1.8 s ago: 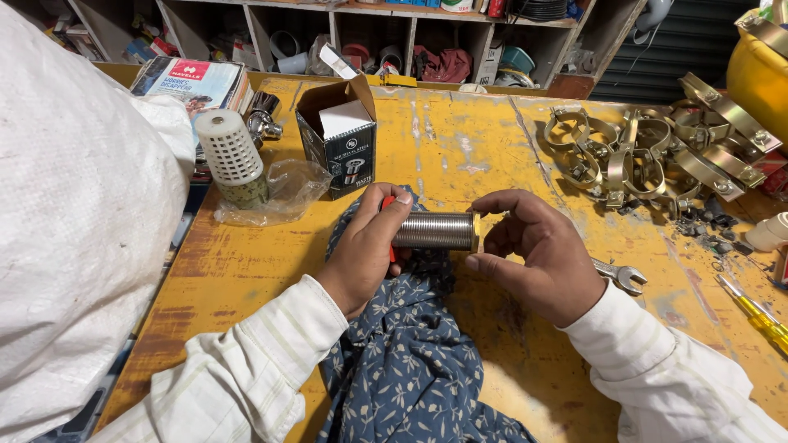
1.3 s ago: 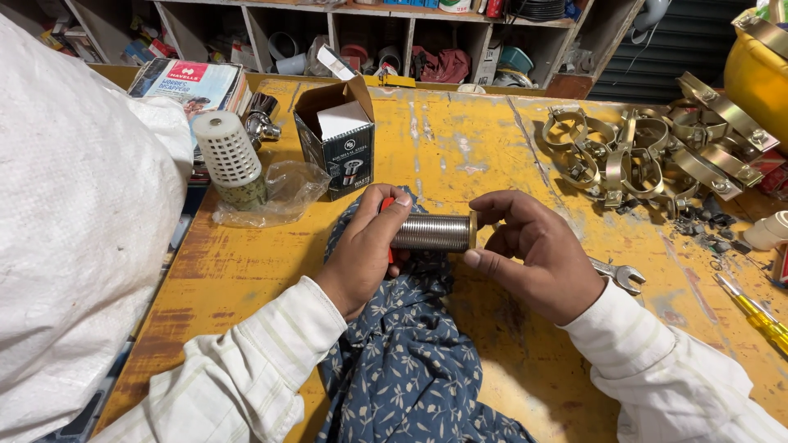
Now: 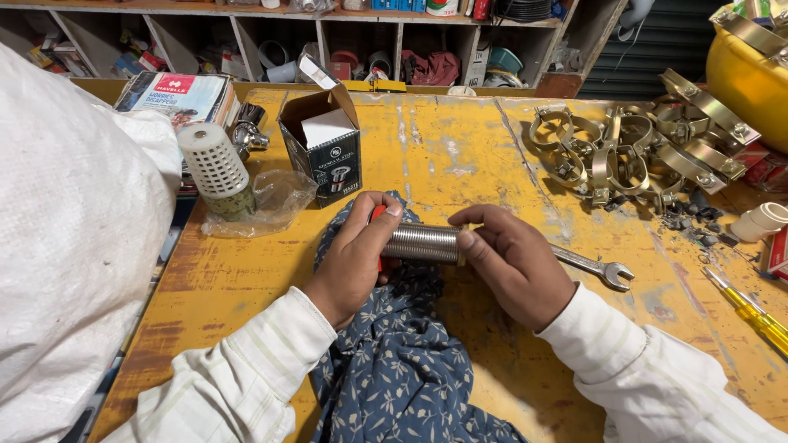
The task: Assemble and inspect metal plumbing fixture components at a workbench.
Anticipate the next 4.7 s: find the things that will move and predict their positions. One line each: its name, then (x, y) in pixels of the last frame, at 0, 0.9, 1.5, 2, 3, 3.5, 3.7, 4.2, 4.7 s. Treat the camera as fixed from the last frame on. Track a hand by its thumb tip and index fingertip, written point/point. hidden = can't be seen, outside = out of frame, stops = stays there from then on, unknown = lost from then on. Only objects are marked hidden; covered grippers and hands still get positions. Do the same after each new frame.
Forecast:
right hand: (465, 237)/(453, 222) (453, 275)/(453, 214) (454, 274)/(450, 211) (452, 271)/(452, 219) (461, 270)/(459, 214) (460, 259)/(458, 229) (460, 250)/(466, 246) (459, 273)/(459, 218) (459, 256)/(468, 258)

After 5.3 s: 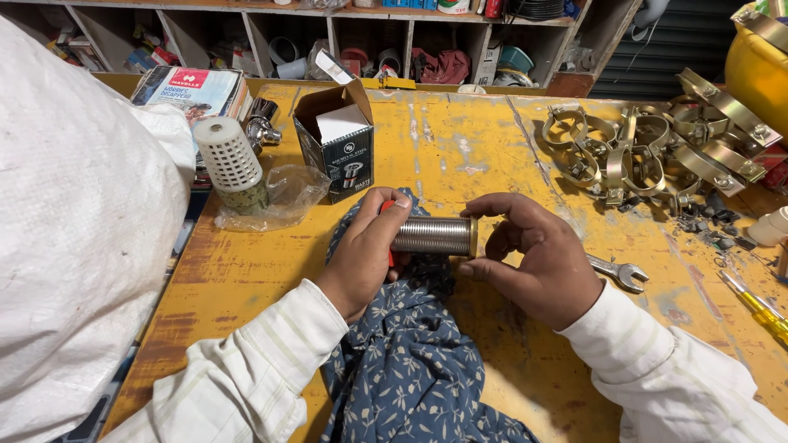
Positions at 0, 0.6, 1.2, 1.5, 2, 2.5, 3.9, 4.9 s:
right hand: (466, 271)/(470, 211) (478, 264)/(477, 209) (466, 269)/(473, 211) (469, 268)/(472, 211) (468, 265)/(472, 212) (466, 260)/(473, 214) (470, 259)/(479, 198) (465, 261)/(485, 187)

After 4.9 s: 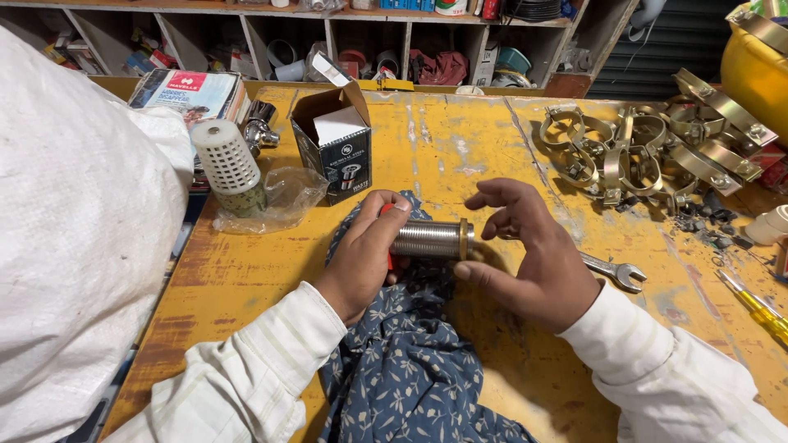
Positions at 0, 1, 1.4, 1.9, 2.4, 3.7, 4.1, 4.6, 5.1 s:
brass lock nut: (463, 239) (458, 242) (453, 243) (445, 241) (447, 246) (439, 251) (429, 251) (423, 249) (423, 249)
right hand: (463, 263)/(483, 188) (487, 234)/(486, 189) (503, 244)/(499, 175) (499, 227)/(507, 166) (441, 276)/(455, 203) (485, 246)/(497, 176) (450, 295)/(450, 210) (446, 299)/(447, 209) (450, 316)/(445, 219)

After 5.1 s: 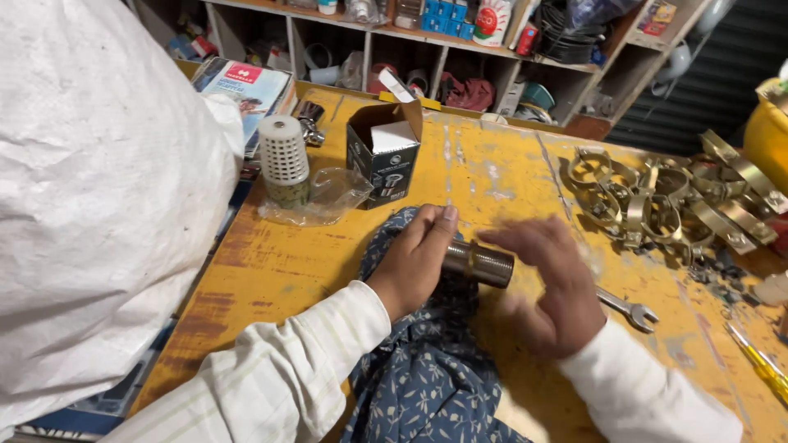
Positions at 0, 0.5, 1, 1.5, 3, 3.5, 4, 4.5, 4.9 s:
threaded steel drain coupling with red washer: (468, 260) (466, 264) (466, 267) (467, 266) (467, 269) (474, 269) (507, 245) (588, 210) (531, 233)
brass lock nut: (472, 260) (464, 263) (458, 265) (459, 261) (450, 259) (455, 259) (476, 245) hidden hidden
blue floral cloth: (424, 363) (424, 363) (424, 363) (424, 363) (424, 363) (424, 363) (424, 363) (435, 320) (520, 287)
left hand: (449, 211)/(452, 234) (449, 215)/(455, 231) (450, 218)/(457, 235) (446, 216)/(457, 236) (443, 216)/(455, 238) (447, 217)/(460, 240) (445, 199)/(467, 198) (414, 257)/(402, 253) (465, 193)/(478, 169)
right hand: (492, 325)/(495, 235) (496, 326)/(499, 233) (487, 329)/(492, 235) (473, 338)/(490, 234) (471, 330)/(485, 225) (472, 328)/(496, 225) (523, 262)/(538, 219) (635, 203)/(596, 200) (583, 219)/(560, 223)

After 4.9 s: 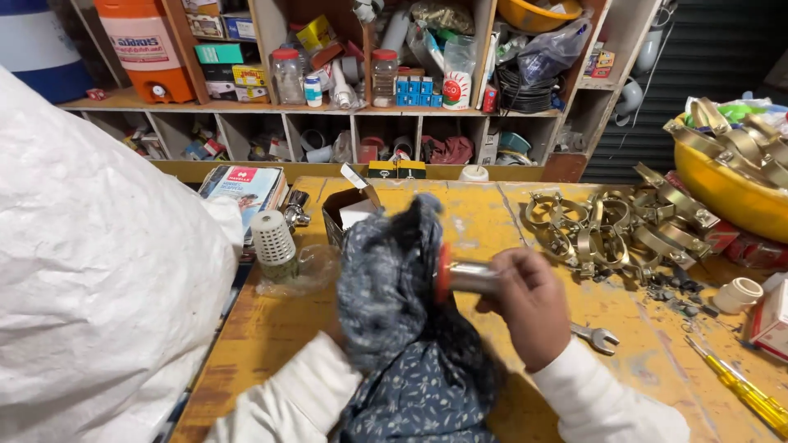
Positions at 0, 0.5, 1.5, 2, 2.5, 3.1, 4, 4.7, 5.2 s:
threaded steel drain coupling with red washer: (468, 276) (474, 283) (451, 322) (448, 322) (452, 332) (452, 332) (464, 319) (466, 292) (461, 296)
blue floral cloth: (406, 326) (419, 370) (429, 415) stops
clear plastic bag: (308, 269) (308, 269) (325, 250) (372, 299) (433, 280) (444, 269) (415, 270) (410, 260) (396, 246)
left hand: (404, 253)/(413, 232) (419, 331)/(431, 320) (331, 257)/(322, 260) (373, 308)/(383, 304) (423, 327)/(442, 317) (426, 330)/(419, 319) (383, 281)/(399, 249) (414, 308)/(428, 257) (418, 319)/(445, 267)
right hand: (513, 258)/(499, 262) (471, 281)/(477, 280) (434, 338)/(449, 287) (435, 336)/(449, 287) (474, 298)/(472, 273) (463, 319)/(465, 292) (460, 316)/(468, 268) (505, 279)/(491, 263) (479, 304)/(496, 289)

